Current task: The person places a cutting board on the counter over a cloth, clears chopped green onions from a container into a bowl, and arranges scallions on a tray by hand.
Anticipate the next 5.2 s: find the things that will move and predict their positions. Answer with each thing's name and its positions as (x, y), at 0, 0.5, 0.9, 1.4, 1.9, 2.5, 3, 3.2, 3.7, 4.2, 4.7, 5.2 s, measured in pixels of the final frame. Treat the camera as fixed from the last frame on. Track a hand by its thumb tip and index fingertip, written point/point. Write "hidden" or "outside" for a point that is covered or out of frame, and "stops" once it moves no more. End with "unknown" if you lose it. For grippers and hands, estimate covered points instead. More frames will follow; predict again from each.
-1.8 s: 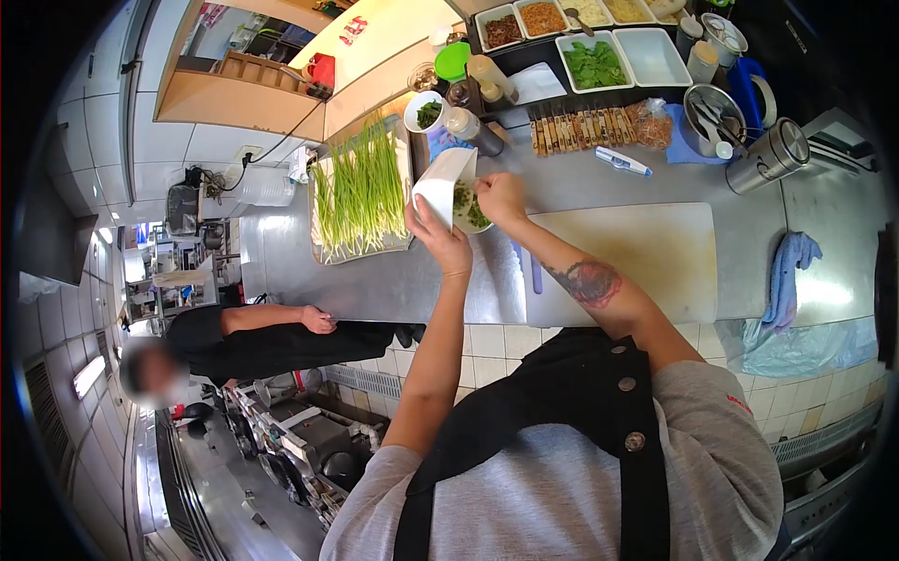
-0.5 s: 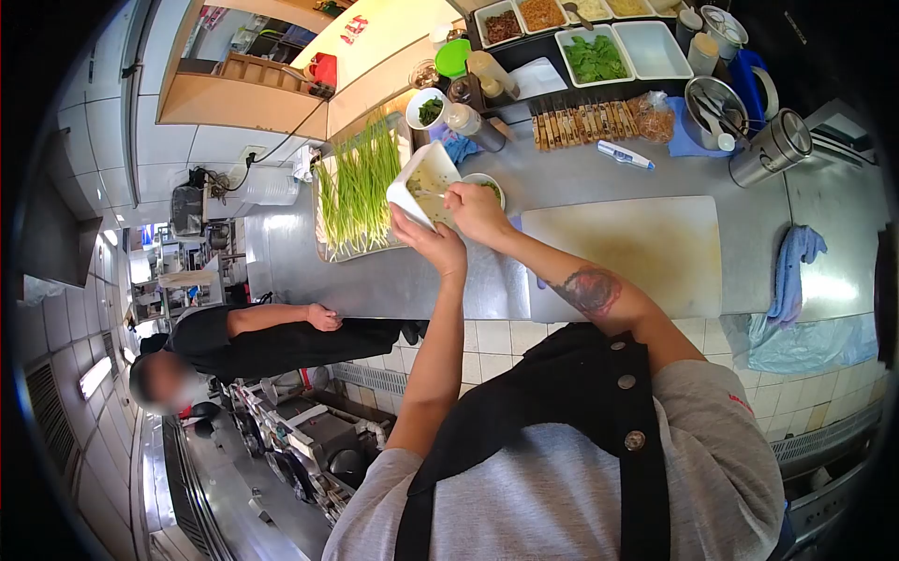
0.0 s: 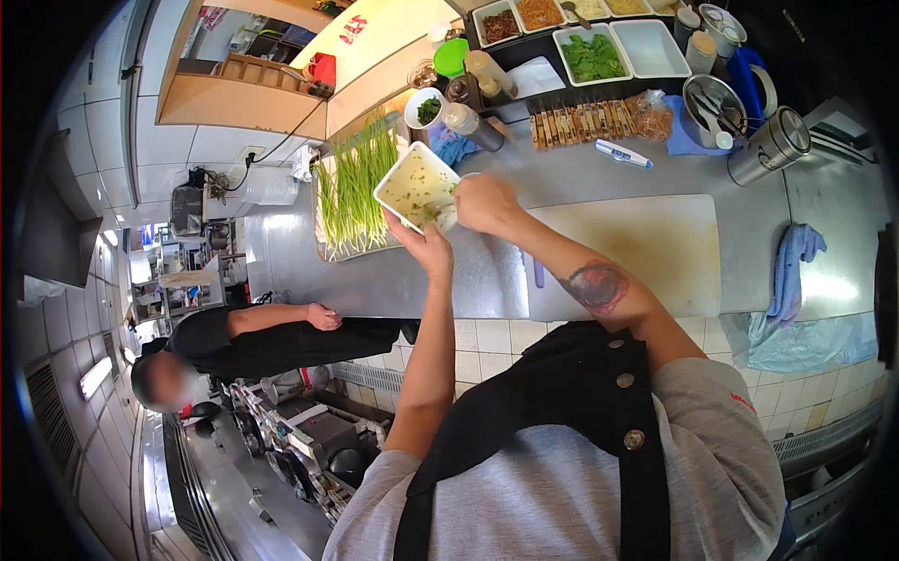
white rectangular plastic container: (417, 188) (419, 188) (418, 187) (433, 178) (444, 182) (412, 203) (400, 233) (409, 230) (435, 249) (454, 258) (439, 266) (439, 266)
metal spoon: (448, 212) (428, 211) (446, 197) (465, 190) (470, 196) (475, 205) (476, 200) (462, 209) (423, 259) (462, 285) (419, 298) (429, 291)
left hand: (429, 226)/(387, 204) (429, 230)/(386, 208) (427, 229)/(382, 205) (439, 220)/(404, 188) (446, 220)/(416, 188) (426, 234)/(378, 214) (418, 253)/(374, 254) (424, 252)/(383, 254) (438, 270)/(422, 273) (452, 276)/(443, 279) (441, 290)/(461, 283) (435, 296)/(452, 312)
right hand: (457, 202)/(460, 205) (451, 203)/(455, 206) (457, 206)/(460, 211) (470, 192)/(473, 198) (484, 200)/(491, 206) (495, 208)/(500, 211) (495, 216)/(497, 217) (481, 224)/(484, 223) (444, 264)/(457, 261) (466, 278)/(481, 274) (444, 296)/(433, 286) (445, 306)/(429, 298)

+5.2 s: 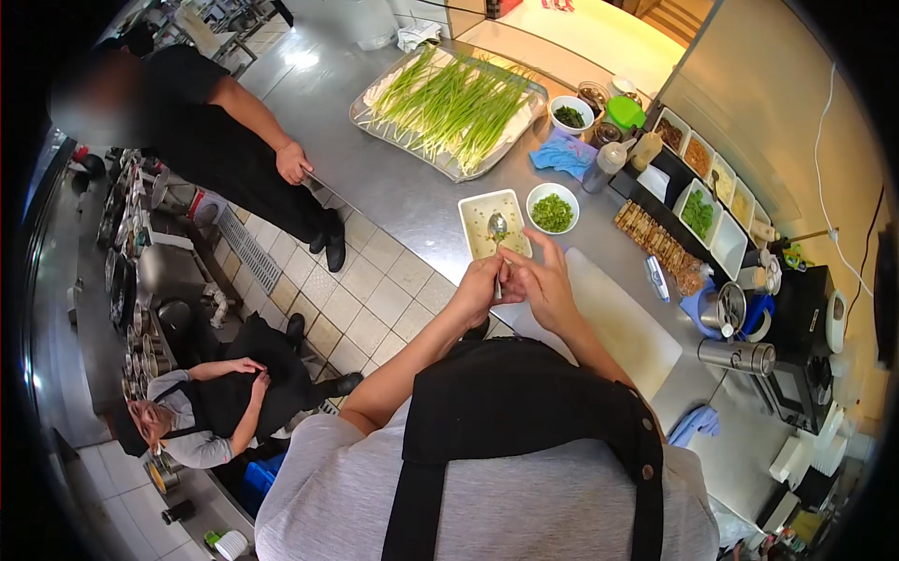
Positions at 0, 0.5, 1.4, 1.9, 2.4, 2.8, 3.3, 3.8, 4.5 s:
metal spoon: (497, 244) (479, 261) (484, 261) (476, 255) (491, 256) (489, 262) (459, 235) (484, 247) (573, 262)
left hand: (496, 252)/(503, 277) (477, 264)/(477, 290) (477, 267)/(464, 298) (466, 264)/(457, 296) (485, 266)/(476, 300) (483, 274)/(477, 308) (457, 250)/(471, 277) (477, 266)/(485, 296) (558, 312)/(557, 315)
right hand: (521, 272)/(506, 251) (503, 255)/(490, 238) (484, 235)/(502, 207) (500, 239)/(505, 232) (502, 227)/(500, 240) (500, 235)/(510, 242) (496, 236)/(501, 231) (512, 211)/(517, 214) (573, 257)/(559, 264)

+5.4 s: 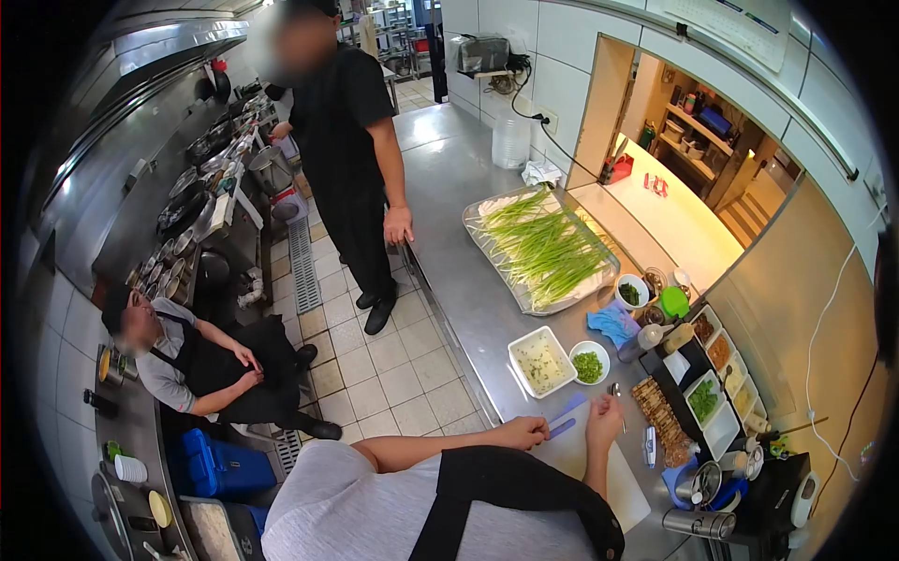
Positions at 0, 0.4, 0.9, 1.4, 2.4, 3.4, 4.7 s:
white rectangular plastic container: (541, 362) (541, 362) (520, 359) (507, 350) (550, 383) outside (440, 525)
left hand: (543, 436)/(545, 437) (541, 437)/(539, 439) (507, 375)/(496, 365) (500, 360)/(492, 347) (525, 388)/(541, 379) outside/(575, 557) (425, 526)/(444, 494)
right hand: (593, 400)/(603, 397) (544, 384)/(547, 389) (521, 387)/(515, 385) (509, 380)/(504, 379) (537, 405)/(543, 396) outside (445, 530)/(447, 521)

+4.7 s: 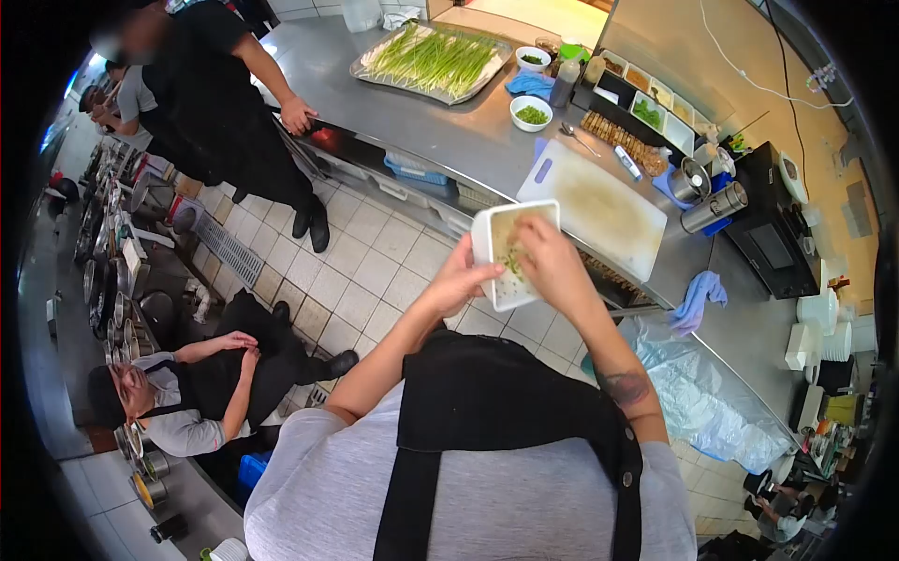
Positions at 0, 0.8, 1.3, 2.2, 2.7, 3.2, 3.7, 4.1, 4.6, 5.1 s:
white rectangular plastic container: (515, 252) (419, 180) (375, 175) (397, 171) (433, 182) (471, 185) (568, 257) (591, 369) (630, 449) (590, 450)
left hand: (503, 270)/(494, 238) (408, 197)/(404, 171) (360, 192)/(358, 168) (376, 195)/(381, 170) (416, 197)/(413, 177) (449, 198)/(445, 179) (548, 258)/(554, 239) (577, 358)/(588, 344) (618, 445)/(629, 426) (579, 452)/(575, 424)
right hand: (523, 256)/(519, 240) (435, 202)/(435, 191) (394, 200)/(383, 192) (393, 204)/(395, 205) (433, 215)/(432, 213) (465, 213)/(467, 213) (540, 273)/(544, 273) (549, 369)/(553, 370) (603, 444)/(607, 443) (569, 471)/(567, 461)

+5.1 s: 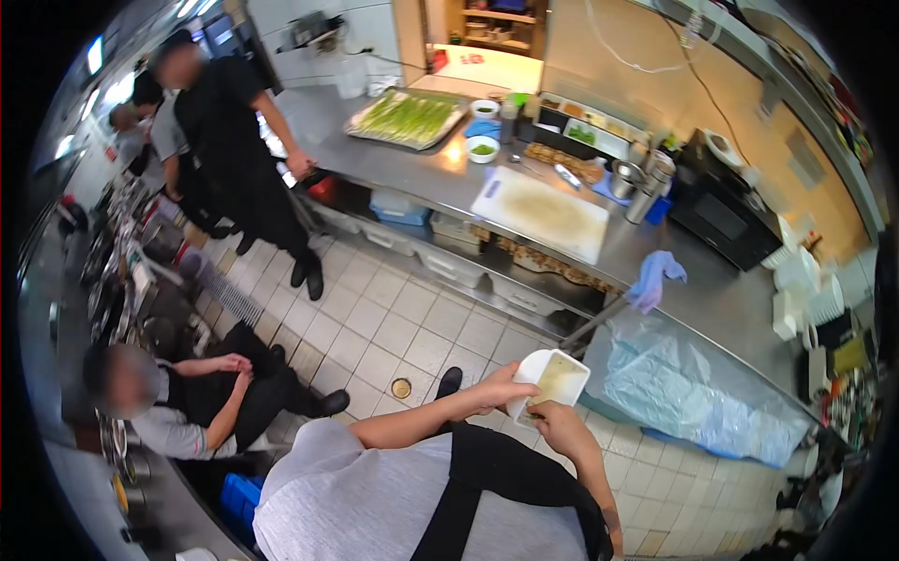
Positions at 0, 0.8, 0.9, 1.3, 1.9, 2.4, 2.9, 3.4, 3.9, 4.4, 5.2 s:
white rectangular plastic container: (548, 386) (543, 356) (555, 369) (591, 410) (580, 425) (571, 356) (441, 175) (441, 161) stops
blue-purple wiping cloth: (653, 279) (653, 279) (653, 279) (653, 279) (653, 279) (653, 279) (662, 268) (634, 277) (602, 241) (657, 258) (657, 258)
left hand: (538, 391)/(534, 375) (532, 341)/(538, 345) (547, 355)/(553, 359) (582, 400)/(583, 403) (584, 421)/(583, 425) (561, 346)/(556, 348) (428, 166)/(432, 179) (420, 171)/(413, 180) (521, 222)/(513, 190) (522, 221)/(512, 192) (422, 124)/(422, 121)
right hand: (535, 421)/(532, 412) (521, 383)/(522, 382) (527, 393)/(528, 392) (588, 424)/(588, 423) (628, 447)/(629, 443) (583, 362)/(588, 343) (639, 262)/(651, 252) (640, 239)/(643, 247) (602, 232)/(599, 221) (626, 221)/(622, 208) (527, 153)/(531, 155)

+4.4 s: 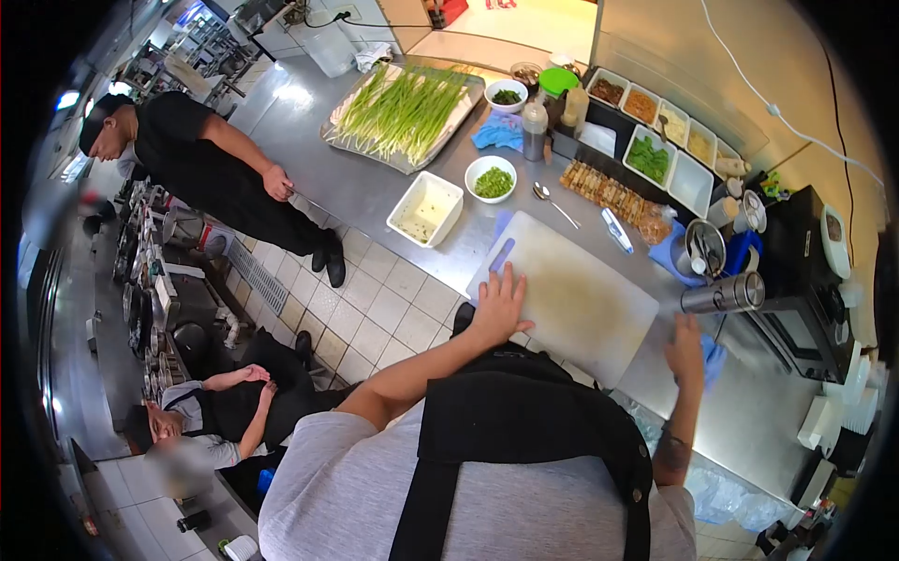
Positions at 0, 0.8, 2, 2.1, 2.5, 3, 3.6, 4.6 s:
white rectangular plastic container: (426, 209) (426, 209) (426, 209) (426, 209) (434, 208) (480, 205) stops
metal spoon: (553, 203) (561, 187) (491, 145) (487, 144) (490, 156) stops
metal tray: (403, 116) (403, 116) (403, 116) (403, 116) (393, 114) (384, 132) (379, 143) (375, 142)
bunch of scallions: (402, 114) (402, 114) (402, 114) (402, 114) (398, 112) (391, 131) (386, 142) (380, 139)
cream liner towel: (402, 116) (402, 116) (402, 116) (402, 116) (396, 114) (387, 133) (381, 143) (358, 138)
left hand: (529, 324)/(523, 278) (391, 162)/(393, 155) (388, 136)/(381, 126) (364, 142)/(358, 136) (356, 127)/(352, 126) (367, 182)/(363, 180) (339, 174)/(334, 169) (344, 132)/(358, 132)
right hand: (674, 338)/(676, 316) (558, 196)/(564, 198) (483, 150)/(487, 134) (474, 150)/(483, 132) (458, 200)/(470, 180) (503, 207)/(517, 191) (450, 152)/(459, 149) (355, 123)/(370, 124)

